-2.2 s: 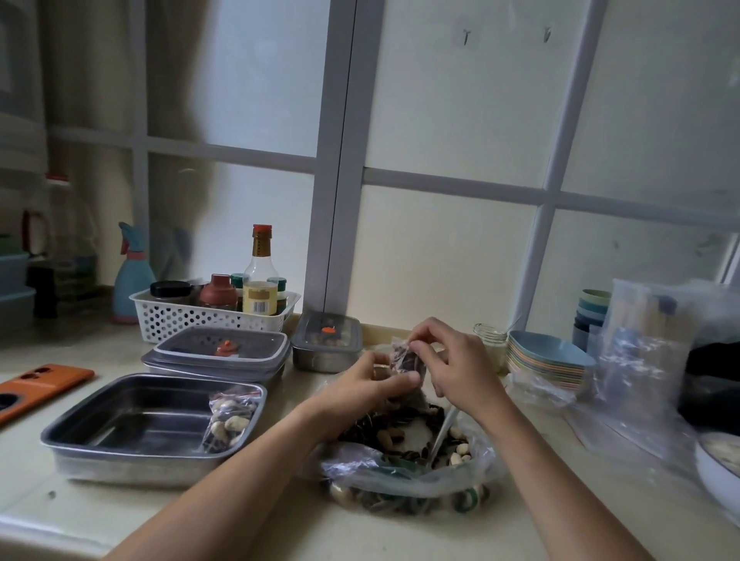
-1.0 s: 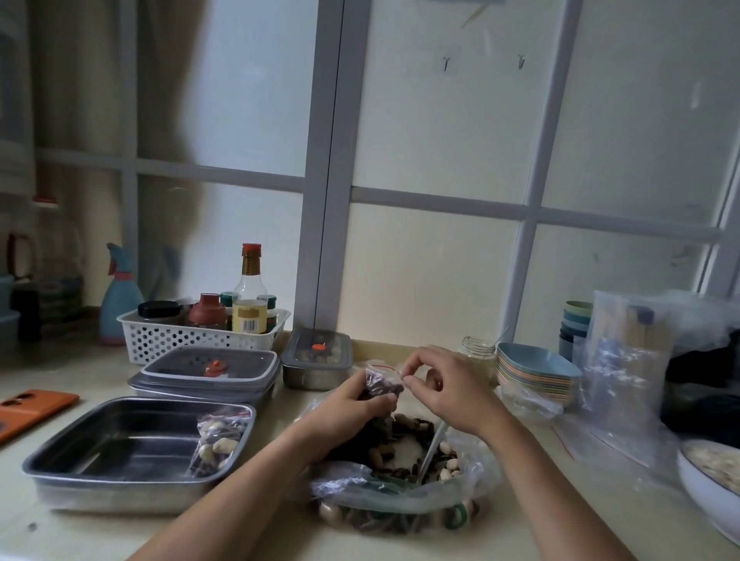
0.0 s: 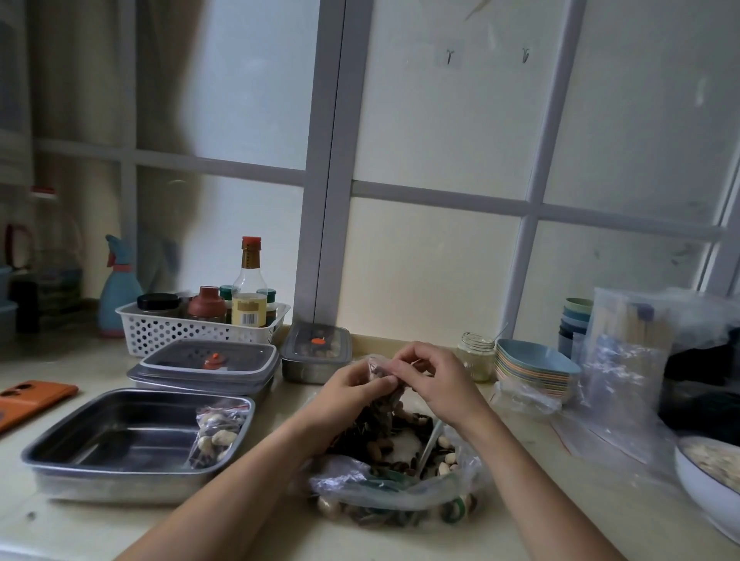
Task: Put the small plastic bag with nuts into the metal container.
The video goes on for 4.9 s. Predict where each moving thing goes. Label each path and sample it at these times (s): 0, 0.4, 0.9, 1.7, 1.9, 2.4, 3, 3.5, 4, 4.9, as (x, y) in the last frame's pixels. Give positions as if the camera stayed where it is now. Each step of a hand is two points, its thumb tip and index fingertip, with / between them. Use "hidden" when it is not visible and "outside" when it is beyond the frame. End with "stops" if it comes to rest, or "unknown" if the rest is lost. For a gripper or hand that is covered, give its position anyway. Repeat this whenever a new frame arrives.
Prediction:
small filled zip bag of nuts: (382, 391) (378, 388) (375, 394) (372, 399) (372, 398) (372, 400) (385, 399) (384, 409) (384, 407) (396, 405)
left hand: (393, 378)/(399, 374) (386, 367)/(392, 366) (392, 376)/(390, 373) (390, 372)/(391, 372) (389, 375)/(389, 379) (386, 377)/(385, 379) (385, 371)/(390, 378) (383, 381)/(386, 383) stops
right hand: (383, 359)/(390, 369) (397, 363)/(397, 371) (394, 367)/(392, 372) (393, 366)/(396, 375) (392, 368)/(394, 376) (391, 370)/(394, 380) (392, 369)/(396, 376) (392, 385)/(394, 385) (394, 382)/(395, 384) (398, 371)/(399, 377)

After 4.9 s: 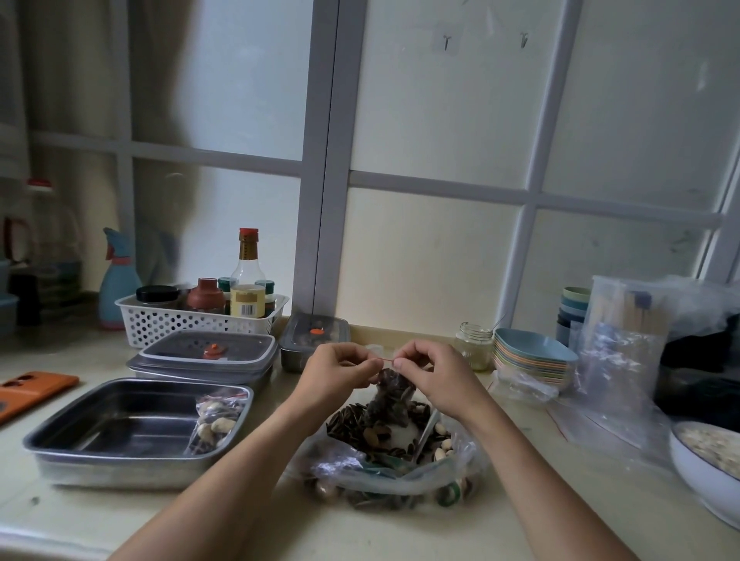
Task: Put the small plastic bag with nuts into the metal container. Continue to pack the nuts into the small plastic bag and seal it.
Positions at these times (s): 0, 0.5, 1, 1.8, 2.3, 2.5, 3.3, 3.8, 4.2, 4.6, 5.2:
small filled zip bag of nuts: (393, 392) (391, 398) (382, 398) (381, 400) (381, 400) (378, 397) (382, 397) (393, 384) (384, 369) (252, 375) (156, 425)
left hand: (380, 362)/(379, 370) (383, 368)/(381, 378) (378, 368)/(377, 375) (383, 370)/(382, 374) (387, 368)/(383, 374) (386, 366)/(382, 374) (386, 371)/(382, 377) (397, 388)/(395, 352) (374, 360)/(377, 352) (250, 328)/(262, 353) (173, 376)/(159, 355)
right hand: (395, 360)/(396, 365) (391, 368)/(393, 375) (389, 368)/(392, 373) (393, 370)/(394, 375) (393, 366)/(397, 375) (390, 366)/(392, 372) (392, 365)/(397, 373) (409, 359)/(414, 359) (410, 362)/(392, 344) (404, 365)/(384, 371) (390, 365)/(370, 377)

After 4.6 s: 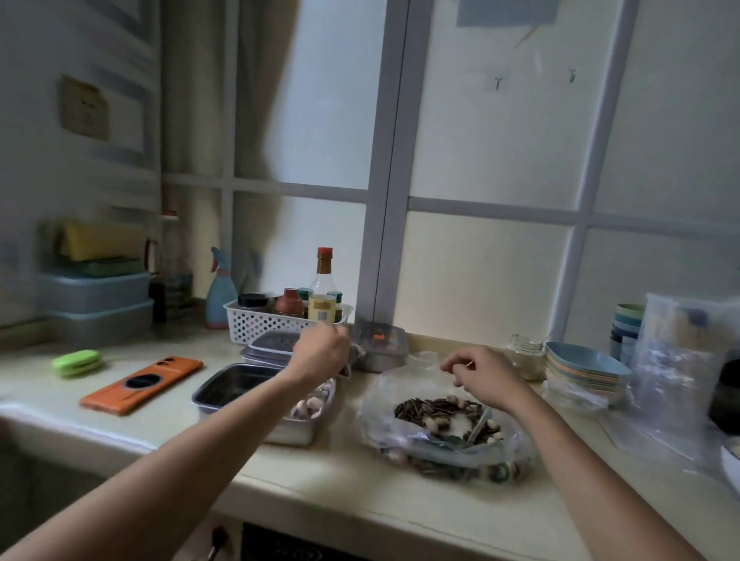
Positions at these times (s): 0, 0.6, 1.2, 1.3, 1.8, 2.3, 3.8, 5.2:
small filled zip bag of nuts: (343, 362) (272, 396) (282, 395) stops
small clear plastic bag: hidden hidden hidden hidden hidden (432, 355) (434, 362) (453, 374)
left hand: (335, 328)/(343, 349) (277, 363)/(264, 347) (305, 371)/(302, 367) (342, 351)/(344, 358) (410, 377)/(413, 383) (396, 379)/(408, 382) (430, 347)/(424, 354) (451, 392)/(443, 353)
right hand: (459, 365)/(441, 370) (448, 364)/(431, 372) (494, 367)/(474, 369) (500, 369)/(478, 370) (454, 370)/(443, 369) (450, 364)/(446, 370) (445, 361)/(444, 367) (447, 363)/(440, 368)

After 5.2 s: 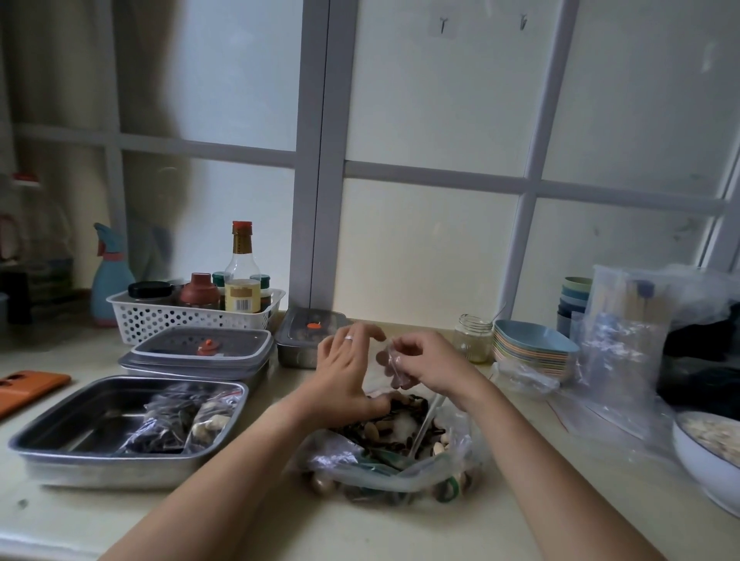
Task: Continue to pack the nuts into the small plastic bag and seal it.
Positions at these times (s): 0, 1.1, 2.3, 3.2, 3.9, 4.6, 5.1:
small clear plastic bag: (395, 368) (373, 364) (364, 357) hidden (356, 335) hidden hidden
long metal spoon: (425, 427) (425, 427) (410, 392) (435, 348) (453, 346) (459, 377) (474, 371)
large open plastic bag of nuts: (388, 445) (388, 445) (388, 445) (388, 445) (411, 436) (393, 449) (393, 449)
left hand: (392, 392)/(383, 344) (384, 384)/(373, 356) (361, 370)/(378, 345) (325, 415)/(309, 416) (374, 344)/(356, 359) (386, 400)/(378, 347) (388, 401)/(411, 320)
right hand: (388, 355)/(380, 361) (380, 349)/(370, 355) (413, 342)/(409, 353) (441, 309)/(437, 322) (455, 323)/(448, 343) (476, 354)/(465, 365) (493, 339)/(483, 358)

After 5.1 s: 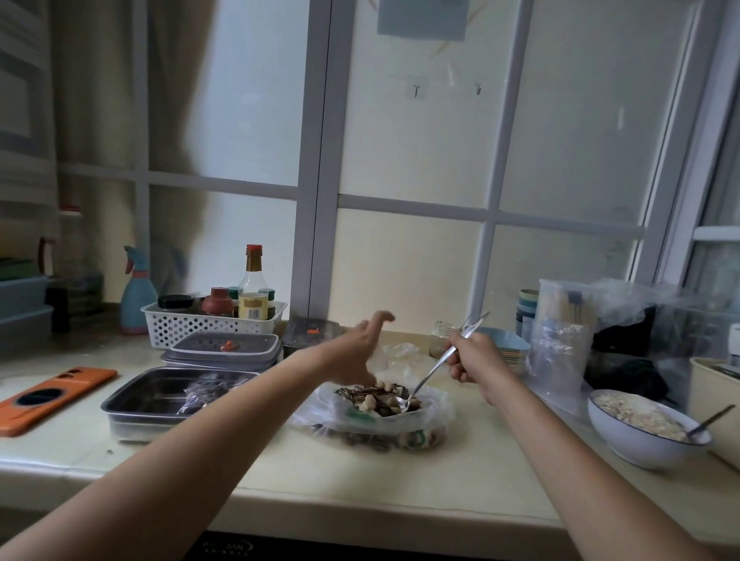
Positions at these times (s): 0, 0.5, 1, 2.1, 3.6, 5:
long metal spoon: (441, 361) (438, 359) (441, 359) (448, 352) (393, 309) (411, 308)
left hand: (374, 382)/(391, 321) (401, 394)/(368, 384) (365, 362)/(361, 348) (378, 415)/(376, 384) (409, 392)/(373, 384) (375, 389)/(364, 385)
right hand: (455, 336)/(447, 350) (449, 339)/(442, 349) (452, 339)/(444, 351) (466, 332)/(457, 340) (382, 277)/(393, 289) (417, 264)/(418, 280)

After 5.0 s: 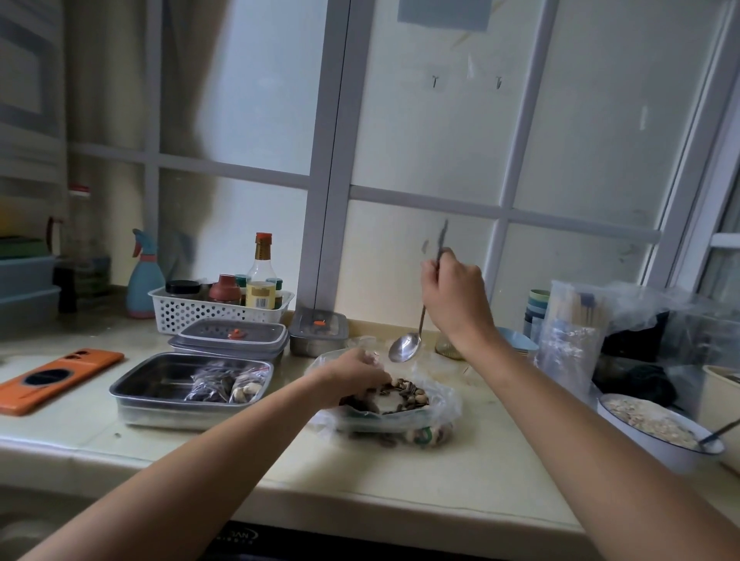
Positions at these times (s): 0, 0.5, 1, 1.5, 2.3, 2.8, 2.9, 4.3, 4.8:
small clear plastic bag: (372, 384) (346, 375) (375, 385) (383, 358) (370, 372) (369, 373) (373, 374) (373, 386) (374, 387)
long metal spoon: (425, 303) (436, 339) (441, 362) (453, 365) (450, 351) (447, 357) (449, 360) (444, 325) (410, 297)
left hand: (382, 384)/(372, 379) (356, 355)/(355, 361) (382, 358)/(377, 365) (401, 345)/(394, 354) (369, 400)/(373, 365) (372, 401)/(383, 360) (366, 407)/(382, 361) (388, 404)/(376, 385) (408, 383)/(386, 379)
right hand: (432, 259)/(432, 275) (441, 307)/(441, 327) (454, 335)/(448, 352) (469, 348)/(461, 358) (474, 324)/(465, 334) (467, 332)/(461, 343) (469, 332)/(463, 345) (465, 290)/(456, 308) (404, 263)/(407, 275)

